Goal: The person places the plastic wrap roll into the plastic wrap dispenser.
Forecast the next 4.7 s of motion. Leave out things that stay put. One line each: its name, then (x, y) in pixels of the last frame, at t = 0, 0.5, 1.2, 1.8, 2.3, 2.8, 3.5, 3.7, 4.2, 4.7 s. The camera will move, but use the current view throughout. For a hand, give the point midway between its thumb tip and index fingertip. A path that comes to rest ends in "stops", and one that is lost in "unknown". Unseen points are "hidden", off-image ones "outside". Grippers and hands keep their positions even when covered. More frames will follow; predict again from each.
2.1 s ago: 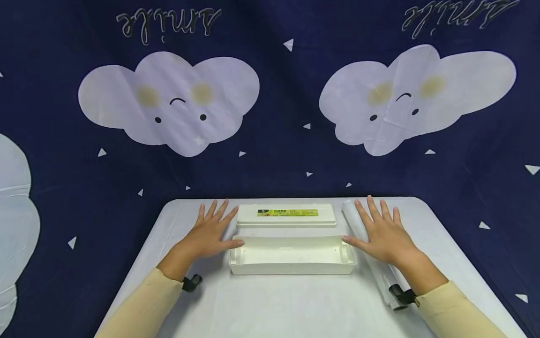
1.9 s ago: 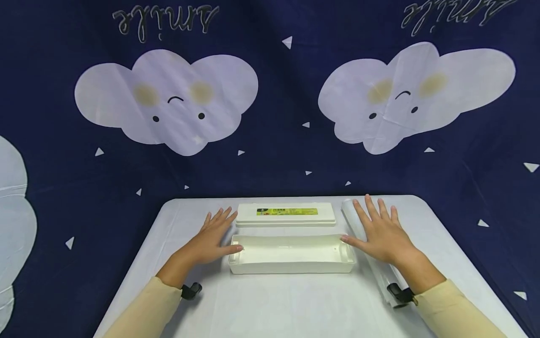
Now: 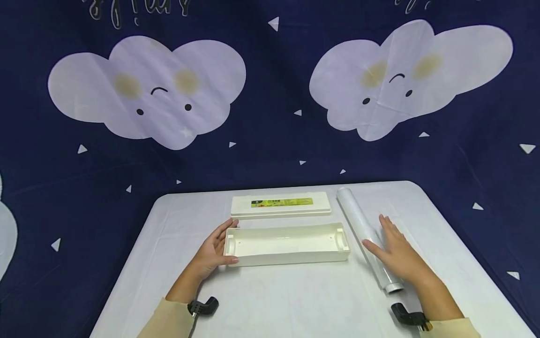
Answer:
right hand: (375, 228) (380, 244) (370, 241) (369, 241) (370, 242) (371, 243) (371, 243) (371, 243) (373, 238) (370, 233)

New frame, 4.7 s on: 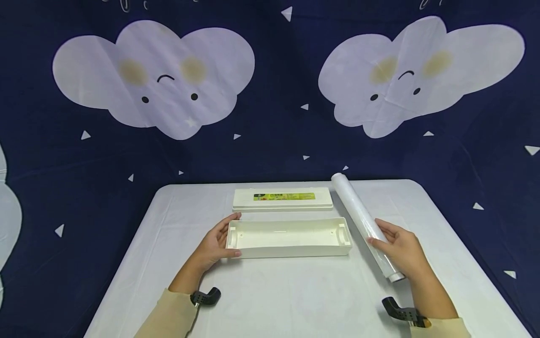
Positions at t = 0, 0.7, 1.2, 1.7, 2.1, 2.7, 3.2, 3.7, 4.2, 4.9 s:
plastic wrap roll: (364, 223) (362, 218) (355, 215) (348, 210) (342, 209) (334, 211) (332, 213) (329, 215) (323, 218) (315, 222)
right hand: (373, 229) (370, 224) (364, 220) (357, 215) (352, 213) (343, 215) (340, 218) (337, 218) (333, 221) (326, 225)

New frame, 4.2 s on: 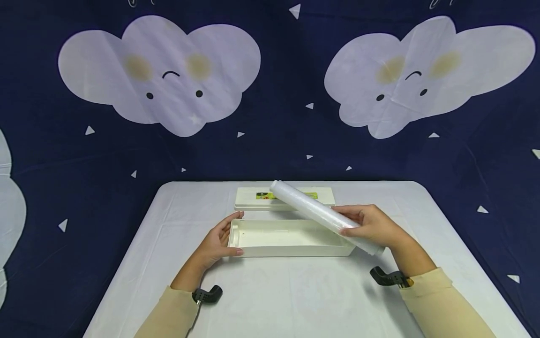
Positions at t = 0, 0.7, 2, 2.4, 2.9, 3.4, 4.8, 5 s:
plastic wrap roll: (327, 218) (318, 222) (304, 230) (302, 232) (299, 235) (295, 235) stops
right hand: (337, 222) (329, 225) (319, 232) (317, 235) (314, 237) (309, 237) (305, 234) (305, 234)

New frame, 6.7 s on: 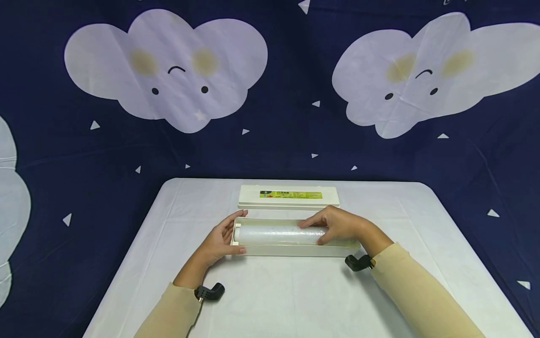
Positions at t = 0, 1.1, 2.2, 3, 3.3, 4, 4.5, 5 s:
right hand: (310, 237) (309, 237) (340, 219) (351, 229) (349, 232) stops

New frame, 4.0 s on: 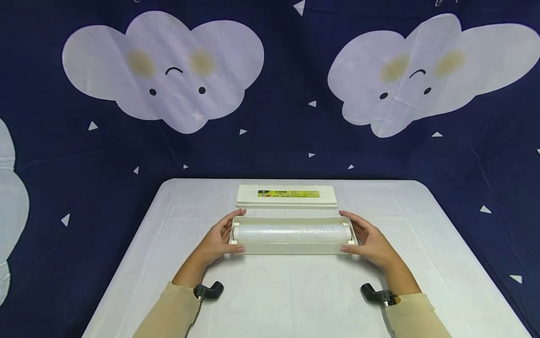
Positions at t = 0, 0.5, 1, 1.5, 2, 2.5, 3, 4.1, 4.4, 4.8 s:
left hand: (243, 230) (244, 230) (238, 218) (234, 196) (243, 190) (246, 193) stops

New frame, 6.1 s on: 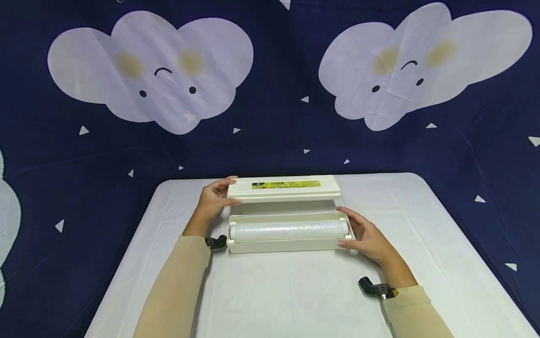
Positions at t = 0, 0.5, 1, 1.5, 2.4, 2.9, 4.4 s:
white dispenser lid with yellow-green label: (284, 187) (286, 188) (289, 192) (290, 196) (290, 205) (289, 213) (292, 224)
left hand: (238, 192) (236, 194) (235, 199) (236, 201) (236, 212) (236, 220) (237, 234)
right hand: (340, 227) (340, 227) (345, 221) (348, 202) (347, 206) (346, 215) (348, 228)

